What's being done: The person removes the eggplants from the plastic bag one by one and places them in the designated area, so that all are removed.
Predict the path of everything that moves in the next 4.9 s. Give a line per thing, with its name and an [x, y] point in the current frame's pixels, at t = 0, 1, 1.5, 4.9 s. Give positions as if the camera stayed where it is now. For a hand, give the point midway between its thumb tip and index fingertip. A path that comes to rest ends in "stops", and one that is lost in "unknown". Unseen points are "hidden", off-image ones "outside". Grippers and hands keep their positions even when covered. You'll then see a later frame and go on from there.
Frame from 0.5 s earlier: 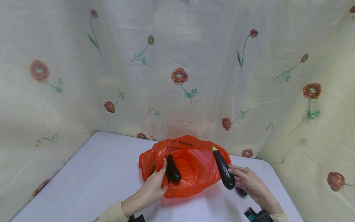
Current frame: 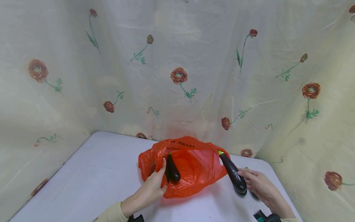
dark purple eggplant: [233, 172] [248, 179] [256, 176] [266, 188]
right hand: [238, 166] [249, 173] [259, 172] [269, 184]

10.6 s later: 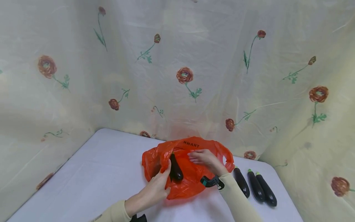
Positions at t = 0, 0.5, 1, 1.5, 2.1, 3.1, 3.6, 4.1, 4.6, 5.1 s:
right hand: [194, 150] [189, 153] [185, 158] [181, 161] [179, 161] [179, 162] [181, 162] [181, 163] [182, 162] [183, 160]

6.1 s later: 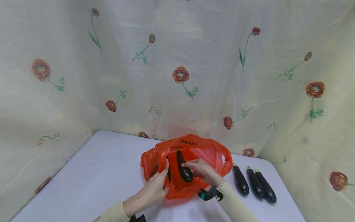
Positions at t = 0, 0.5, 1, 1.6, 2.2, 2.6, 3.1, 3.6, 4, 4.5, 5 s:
dark purple eggplant: [184, 167] [188, 171] [193, 172] [202, 174] [214, 181] [219, 185] [228, 192] [237, 201] [240, 204] [243, 209] [242, 209]
right hand: [186, 161] [190, 166] [196, 166] [204, 168] [215, 173] [220, 178] [229, 183] [238, 191] [241, 197] [243, 203] [242, 205]

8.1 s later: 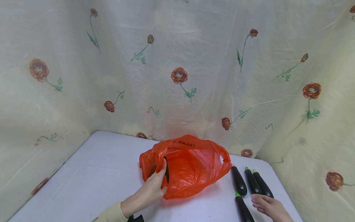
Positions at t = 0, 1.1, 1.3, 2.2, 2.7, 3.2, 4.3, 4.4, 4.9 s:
right hand: [250, 190] [240, 178] [236, 176] [220, 165] [209, 160] [200, 159] [187, 153] [184, 154] [180, 155]

